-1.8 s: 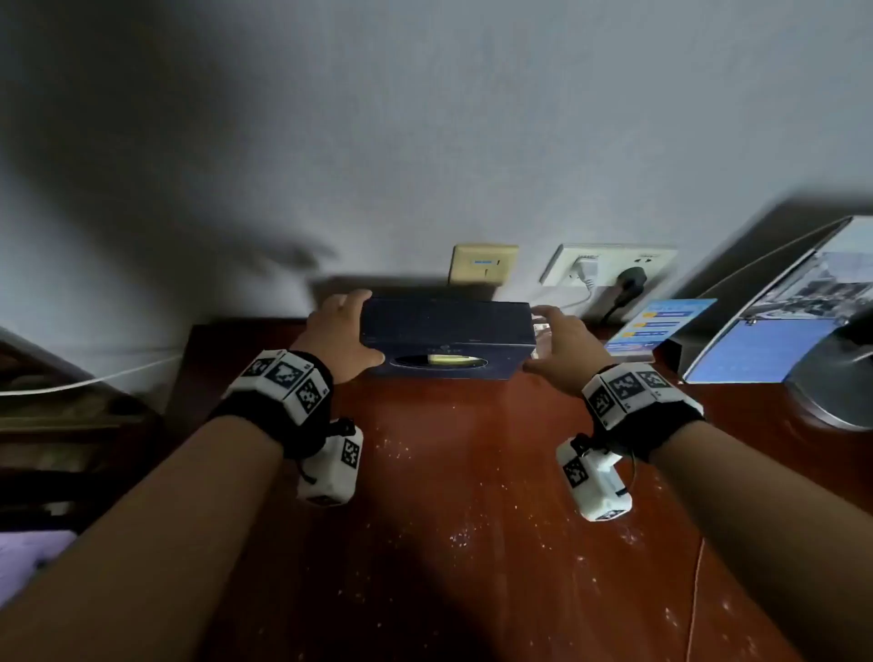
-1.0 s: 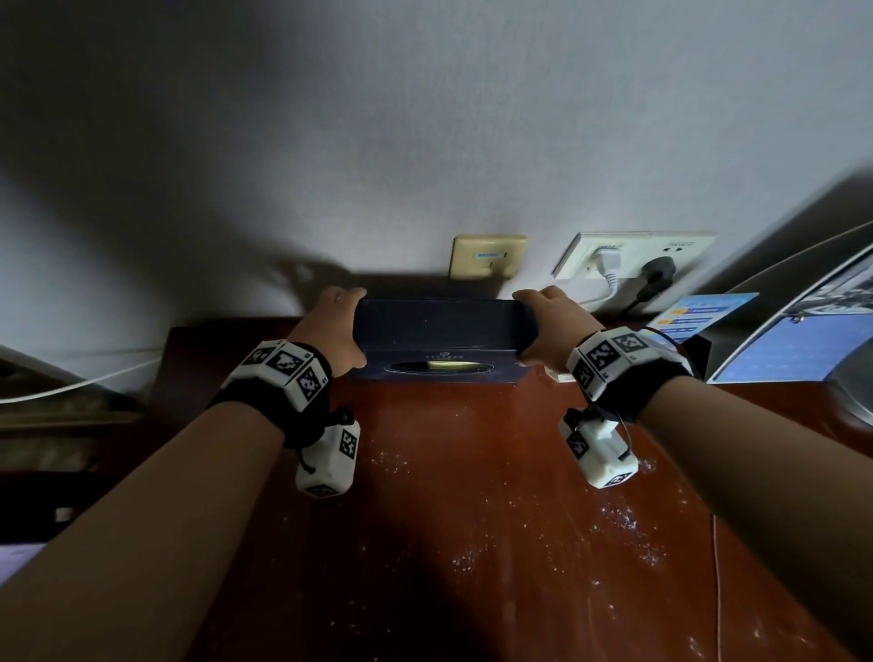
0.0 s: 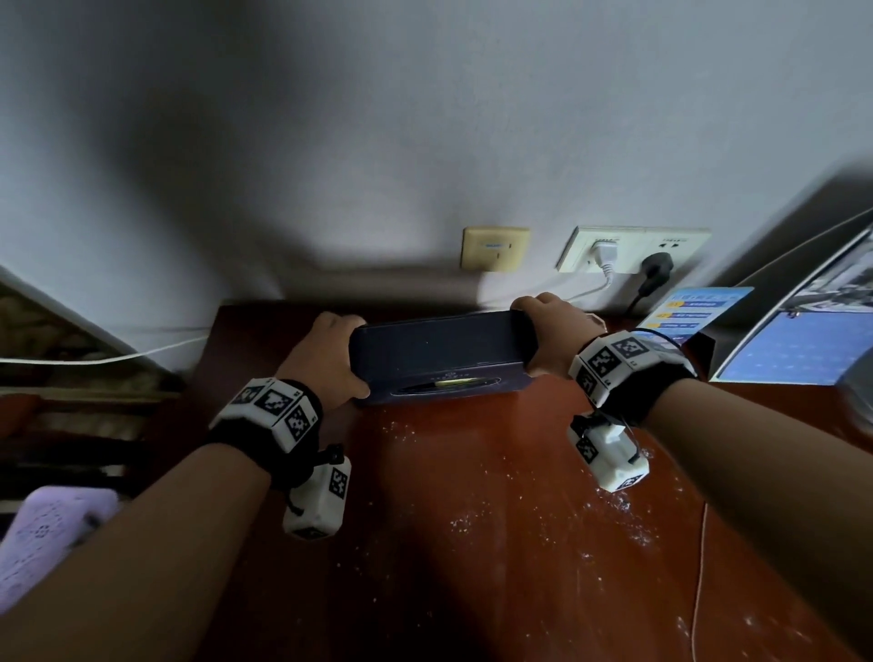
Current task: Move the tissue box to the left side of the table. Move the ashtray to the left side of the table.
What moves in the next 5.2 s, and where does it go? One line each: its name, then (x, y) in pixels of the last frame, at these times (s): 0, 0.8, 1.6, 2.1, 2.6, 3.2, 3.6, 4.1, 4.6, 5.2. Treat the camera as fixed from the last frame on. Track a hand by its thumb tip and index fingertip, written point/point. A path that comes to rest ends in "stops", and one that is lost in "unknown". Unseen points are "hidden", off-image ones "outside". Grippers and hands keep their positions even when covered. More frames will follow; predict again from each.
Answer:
dark blue tissue box: (442, 355) (354, 360) (270, 362) (244, 369) (249, 357) (244, 351) (228, 337) (207, 352) stops
left hand: (366, 391)/(363, 326) (239, 431)/(218, 367) (189, 438)/(142, 380) (181, 431)/(125, 389) (201, 409)/(141, 376) (199, 400)/(135, 380) (176, 387)/(148, 348) (307, 391)/(319, 385) (461, 397)/(471, 396) (540, 372)/(537, 369)
right hand: (528, 371)/(512, 313) (397, 338)/(364, 298) (258, 284)/(222, 262) (189, 285)/(192, 279) (208, 278)/(185, 262) (232, 279)/(193, 256) (251, 290)/(235, 275) (356, 356)/(353, 350) (520, 401)/(513, 405) (619, 372)/(608, 377)

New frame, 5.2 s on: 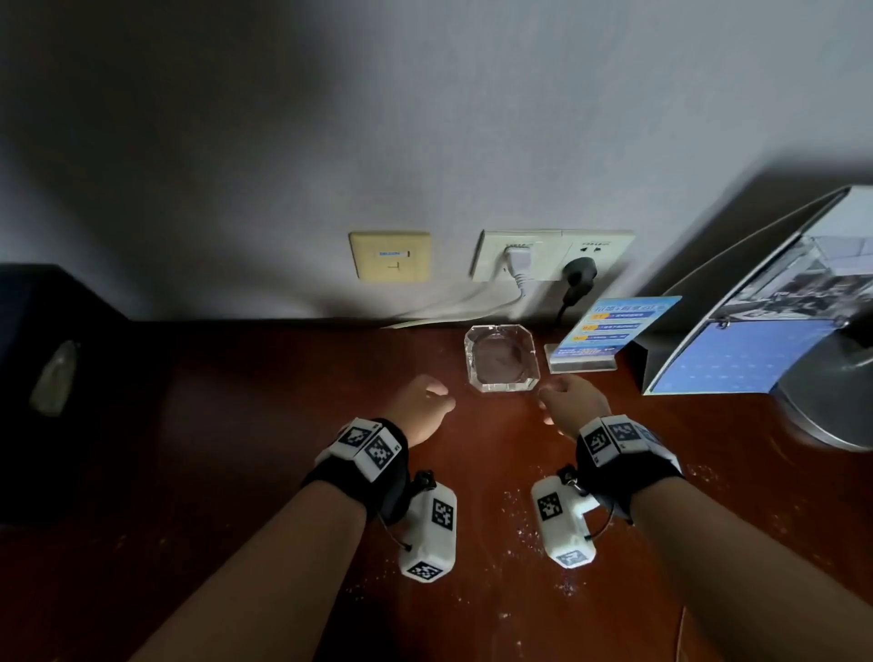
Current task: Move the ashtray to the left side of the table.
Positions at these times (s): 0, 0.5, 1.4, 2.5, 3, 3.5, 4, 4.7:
clear glass ashtray: (501, 358) (500, 357) (485, 364) (277, 398) (211, 380) (196, 361) (195, 359) (183, 357)
left hand: (452, 399)/(452, 393) (475, 372)/(475, 371) (460, 374)/(451, 372) (234, 418)/(228, 414) (171, 404)/(168, 398) (165, 381)/(155, 369) (164, 378)/(145, 361) (158, 380)/(139, 364)
right hand: (543, 392)/(533, 397) (531, 358)/(531, 375) (502, 377)/(520, 377) (285, 420)/(311, 400) (212, 398)/(240, 385) (197, 377)/(218, 367) (191, 373)/(213, 363) (197, 373)/(189, 374)

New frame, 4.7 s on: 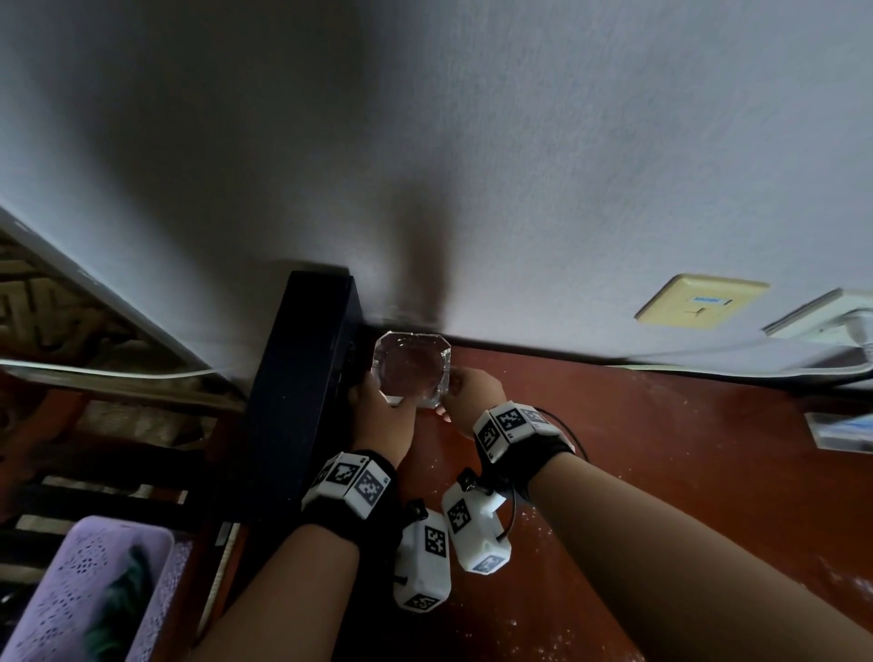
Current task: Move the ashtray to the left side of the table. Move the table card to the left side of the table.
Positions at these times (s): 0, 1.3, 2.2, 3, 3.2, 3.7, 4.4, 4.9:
clear glass ashtray: (411, 369) (391, 361) stops
blue table card in acrylic stand: (846, 430) (846, 430) (846, 430) outside outside (850, 424) (721, 434) (607, 401)
left hand: (416, 394)/(386, 373) (753, 493)/(760, 493) outside/(859, 397) outside outside (858, 415)/(848, 409) (696, 428)/(692, 432) (569, 394)/(566, 400)
right hand: (447, 392)/(431, 390) (796, 514)/(769, 505) outside outside outside outside (810, 449)/(781, 440) (672, 407)/(653, 409)

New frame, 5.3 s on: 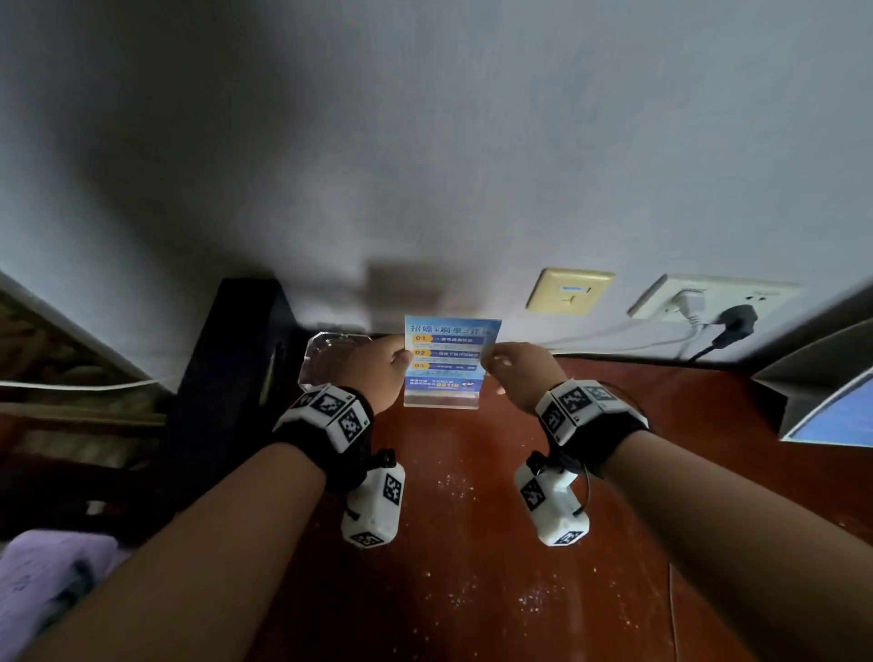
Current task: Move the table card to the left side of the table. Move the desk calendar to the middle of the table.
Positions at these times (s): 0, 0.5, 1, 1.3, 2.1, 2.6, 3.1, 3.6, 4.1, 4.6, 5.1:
blue table card in acrylic stand: (447, 360) (427, 342) (416, 342) (416, 341) (400, 343) stops
desk calendar with photo: (832, 389) (832, 389) (832, 389) (832, 389) (832, 389) (832, 389) (832, 389) (832, 389) (842, 342) (845, 345) (828, 354)
left hand: (409, 352)/(416, 357) (386, 331)/(393, 341) (377, 333)/(381, 343) (376, 336)/(380, 340) (482, 404)/(491, 403) (647, 452)/(653, 445) (790, 449)/(780, 440) outside/(860, 400) outside/(853, 347) (871, 363)/(845, 372) (858, 379)/(837, 391)
right hand: (484, 356)/(476, 365) (460, 335)/(454, 343) (454, 337)/(444, 339) (464, 338)/(453, 336) (580, 421)/(563, 420) (745, 466)/(723, 462) outside outside outside outside outside

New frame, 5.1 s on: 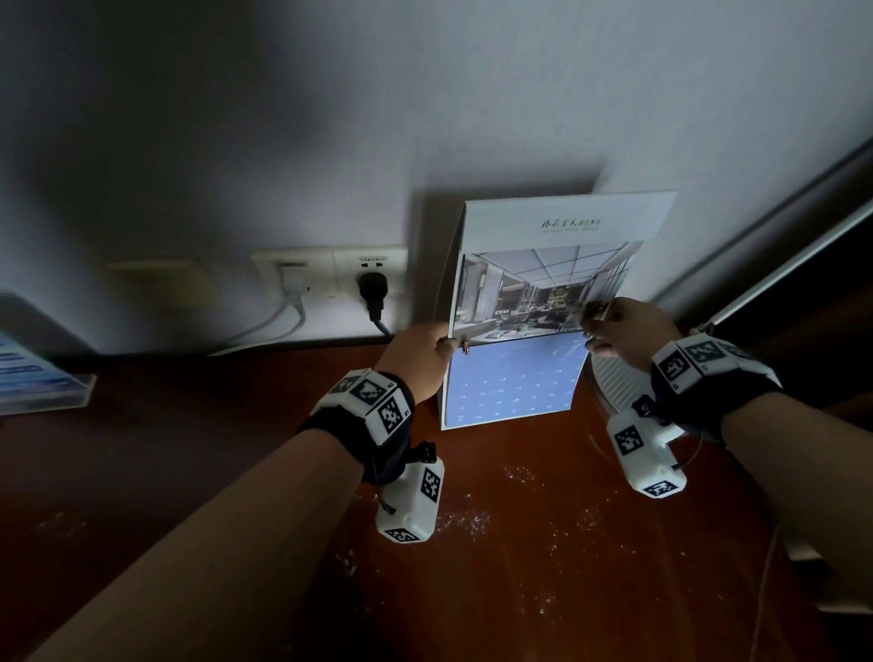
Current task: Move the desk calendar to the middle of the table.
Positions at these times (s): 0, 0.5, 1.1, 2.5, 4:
desk calendar with photo: (535, 308) (446, 321) (306, 337) (157, 322) (174, 340)
left hand: (453, 334)/(449, 349) (340, 356)/(345, 366) (163, 378)/(178, 387) (14, 354)/(33, 367) outside
right hand: (572, 321)/(580, 325) (485, 333)/(498, 329) (344, 346)/(367, 350) (174, 325)/(189, 338) (116, 536)/(131, 533)

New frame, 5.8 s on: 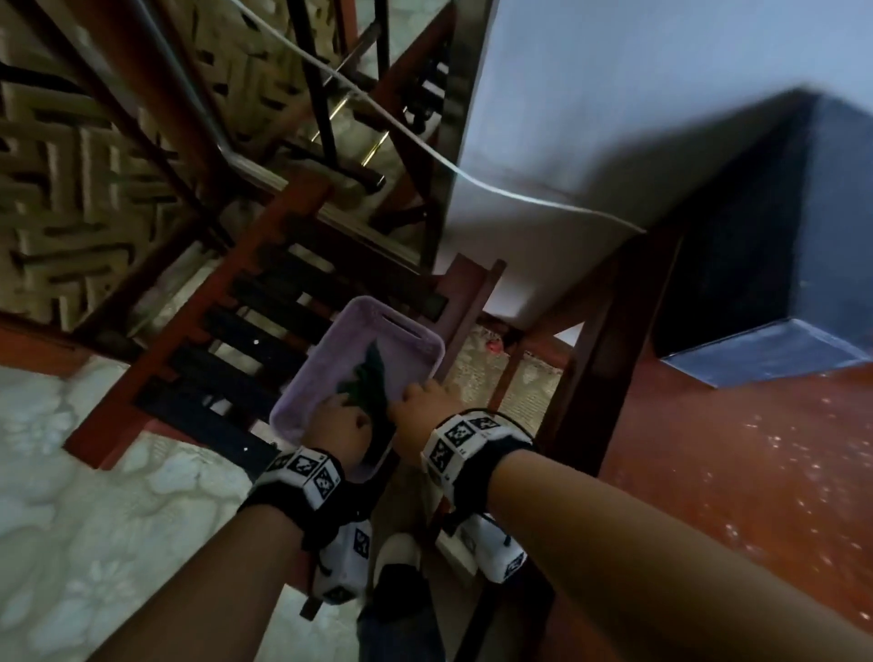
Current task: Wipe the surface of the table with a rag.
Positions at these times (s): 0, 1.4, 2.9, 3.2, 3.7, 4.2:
green rag: (367, 389) (528, 415) outside outside outside outside
left hand: (362, 425)/(361, 422) (549, 347)/(550, 391) outside outside outside outside
right hand: (405, 434)/(403, 416) (529, 362)/(508, 358) outside outside outside unknown

